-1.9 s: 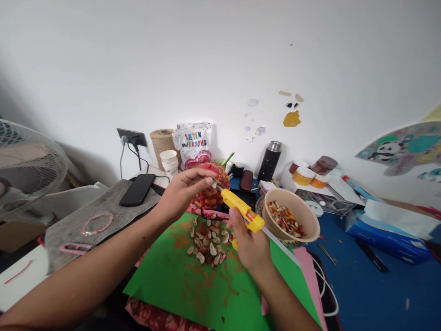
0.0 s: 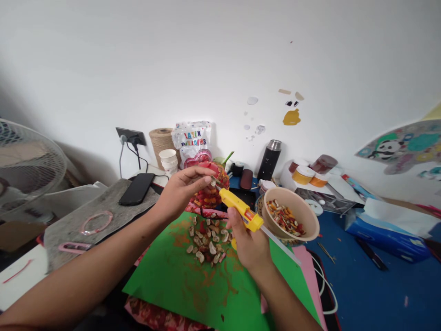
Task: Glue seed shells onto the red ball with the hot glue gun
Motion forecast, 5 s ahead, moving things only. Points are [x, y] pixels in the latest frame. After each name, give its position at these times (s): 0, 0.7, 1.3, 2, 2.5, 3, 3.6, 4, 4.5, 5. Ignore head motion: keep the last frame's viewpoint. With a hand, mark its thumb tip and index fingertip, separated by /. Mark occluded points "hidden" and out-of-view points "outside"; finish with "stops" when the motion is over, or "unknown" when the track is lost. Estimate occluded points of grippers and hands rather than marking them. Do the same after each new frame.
small seed shell: [213, 183] [214, 182] [215, 183] [217, 184] [217, 185] [217, 185] [216, 183] [216, 182] [216, 182] [144, 129]
left hand: [214, 178]/[213, 176] [214, 178]/[213, 175] [214, 179]/[213, 176] [217, 182]/[215, 179] [217, 182]/[216, 179] [218, 182]/[216, 179] [216, 180]/[215, 177] [217, 180]/[214, 178] [215, 180]/[214, 177] [149, 129]/[144, 126]
right hand: [230, 207]/[231, 229] [229, 208]/[231, 230] [229, 208]/[231, 230] [229, 208]/[231, 230] [230, 208]/[231, 230] [231, 208]/[231, 230] [229, 209]/[231, 231] [229, 208]/[230, 230] [228, 208]/[229, 231] [241, 204]/[229, 221]

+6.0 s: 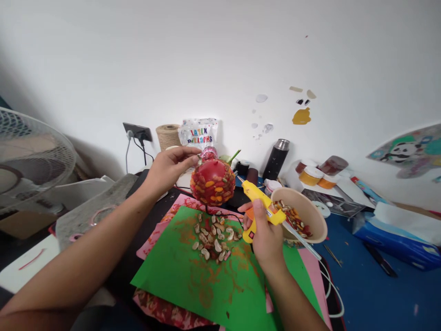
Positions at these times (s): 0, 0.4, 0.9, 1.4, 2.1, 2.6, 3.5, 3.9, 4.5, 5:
yellow hot glue gun: [260, 200] [259, 199] [253, 200] [249, 202] [244, 206] [242, 206] [243, 207] [246, 205] [266, 197] [256, 200]
small seed shell: [200, 159] [199, 159] [208, 169] hidden hidden hidden hidden hidden hidden hidden
left hand: [202, 157]/[201, 153] [200, 156]/[197, 154] [206, 169]/[208, 167] [209, 176]/[209, 178] [210, 177]/[210, 178] [209, 177]/[210, 180] [210, 173]/[208, 176] [208, 169]/[206, 171] [217, 224]/[220, 228] [202, 221]/[204, 224]
right hand: [257, 199]/[241, 213] [255, 199]/[238, 214] [249, 201]/[234, 216] [244, 204]/[231, 217] [236, 208]/[226, 218] [233, 209]/[225, 218] [233, 209]/[224, 219] [237, 207]/[227, 216] [264, 194]/[247, 207] [252, 201]/[237, 213]

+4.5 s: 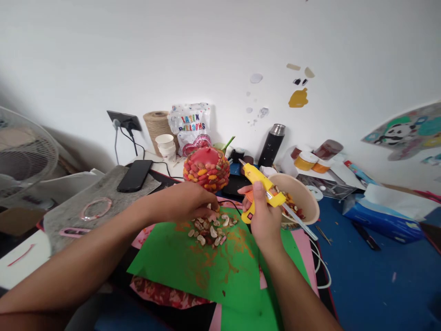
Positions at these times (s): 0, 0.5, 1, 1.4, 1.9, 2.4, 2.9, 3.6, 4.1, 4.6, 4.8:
yellow hot glue gun: [260, 183] [250, 186] [246, 188] [244, 188] [241, 189] [240, 190] [246, 189] [249, 188] [249, 187] [246, 190] [253, 186]
left hand: [211, 212]/[215, 215] [197, 209]/[199, 212] [202, 209]/[206, 211] unknown
right hand: [258, 179]/[241, 194] [245, 187]/[231, 200] [238, 190]/[227, 199] [237, 192]/[226, 200] [233, 193]/[226, 207] [231, 194]/[224, 207] [238, 192]/[226, 199] [233, 189]/[234, 200] [232, 188]/[234, 201] [227, 189]/[231, 199] [240, 186]/[235, 197]

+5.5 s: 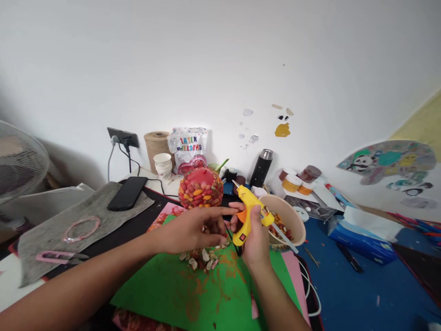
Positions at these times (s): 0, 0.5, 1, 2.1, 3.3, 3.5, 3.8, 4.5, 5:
yellow hot glue gun: [252, 204] [254, 204] [251, 205] [238, 210] stops
small seed shell: hidden hidden [214, 200] [211, 191] [214, 196] stops
left hand: [228, 243]/[241, 211] [215, 283]/[243, 239] [216, 200]/[214, 196] [213, 191]/[210, 186] [216, 197]/[212, 191] stops
right hand: [257, 202]/[231, 208] [261, 200]/[234, 205] [256, 206]/[230, 215] [236, 212]/[221, 229] [235, 211]/[223, 231] stops

